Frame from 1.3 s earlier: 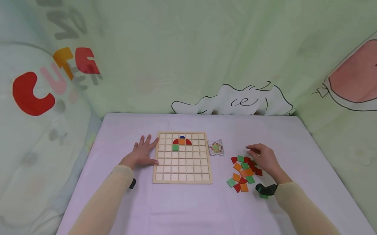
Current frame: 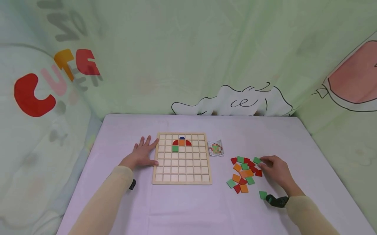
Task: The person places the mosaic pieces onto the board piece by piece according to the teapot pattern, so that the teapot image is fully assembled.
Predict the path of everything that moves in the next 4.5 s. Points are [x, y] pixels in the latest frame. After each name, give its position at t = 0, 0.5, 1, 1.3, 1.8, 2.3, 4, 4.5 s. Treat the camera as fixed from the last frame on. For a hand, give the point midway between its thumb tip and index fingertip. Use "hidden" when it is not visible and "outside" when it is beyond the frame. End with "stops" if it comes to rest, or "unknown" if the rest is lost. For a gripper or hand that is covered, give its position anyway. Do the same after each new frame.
green square tile: [257, 160] [248, 153] [224, 147] [209, 147] [192, 149] [184, 149] stops
right hand: [268, 162] [259, 154] [235, 146] [220, 146] [203, 148] [195, 148] [194, 148] [200, 145]

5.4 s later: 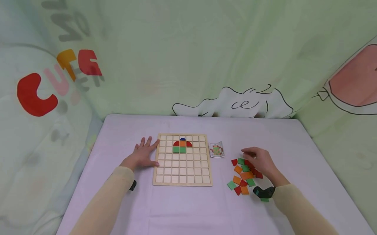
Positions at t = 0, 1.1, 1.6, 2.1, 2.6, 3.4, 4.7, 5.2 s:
green square tile: [241, 161] [241, 158] [241, 158] [233, 153] [212, 150] [192, 149] stops
right hand: [250, 153] [249, 160] [251, 160] [242, 153] [221, 150] [201, 149] stops

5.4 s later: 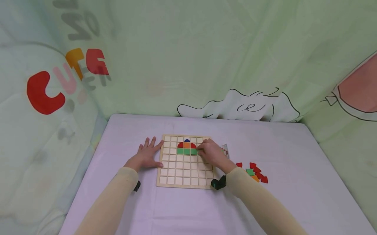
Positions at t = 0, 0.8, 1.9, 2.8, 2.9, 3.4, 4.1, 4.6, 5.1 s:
green square tile: [250, 172] [250, 172] [250, 172] [250, 169] [250, 169] [251, 169] [229, 161] [204, 160] [192, 158]
right hand: [206, 151] [214, 152] [258, 172] [259, 171] [259, 171] [260, 170] [239, 162] [214, 160] [202, 158]

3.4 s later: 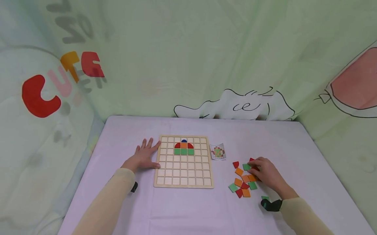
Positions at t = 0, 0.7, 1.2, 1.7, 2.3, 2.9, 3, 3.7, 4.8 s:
green square tile: [247, 167] [225, 160] [201, 159] [189, 158] [185, 158] stops
right hand: [256, 168] [235, 161] [211, 159] [199, 157] [195, 159] [194, 159] [194, 159] [194, 158] [237, 156]

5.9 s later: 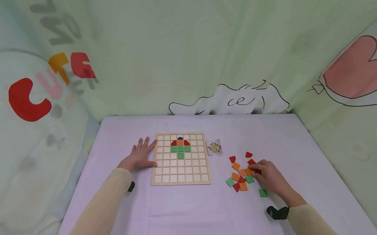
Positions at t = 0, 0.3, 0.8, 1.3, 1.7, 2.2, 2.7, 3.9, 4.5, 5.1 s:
orange square tile: [249, 172] [249, 171] [246, 164] [221, 158] [199, 157] [180, 156] [175, 156] stops
right hand: [258, 172] [259, 172] [256, 165] [231, 158] [209, 157] [191, 155] [185, 156] [184, 157] [183, 157] [188, 155]

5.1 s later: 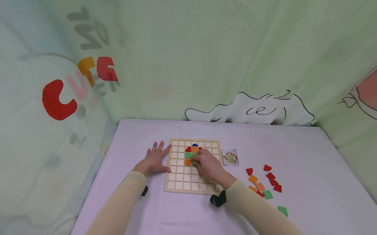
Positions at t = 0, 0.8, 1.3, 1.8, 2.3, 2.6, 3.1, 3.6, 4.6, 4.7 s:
orange square tile: [260, 187] [260, 187] [260, 187] [260, 187] [260, 187] [259, 185] [241, 177] [216, 168] [202, 162] [202, 163]
right hand: [202, 162] [261, 168] [269, 185] [270, 188] [270, 189] [270, 187] [252, 178] [226, 168] [213, 164] [212, 164]

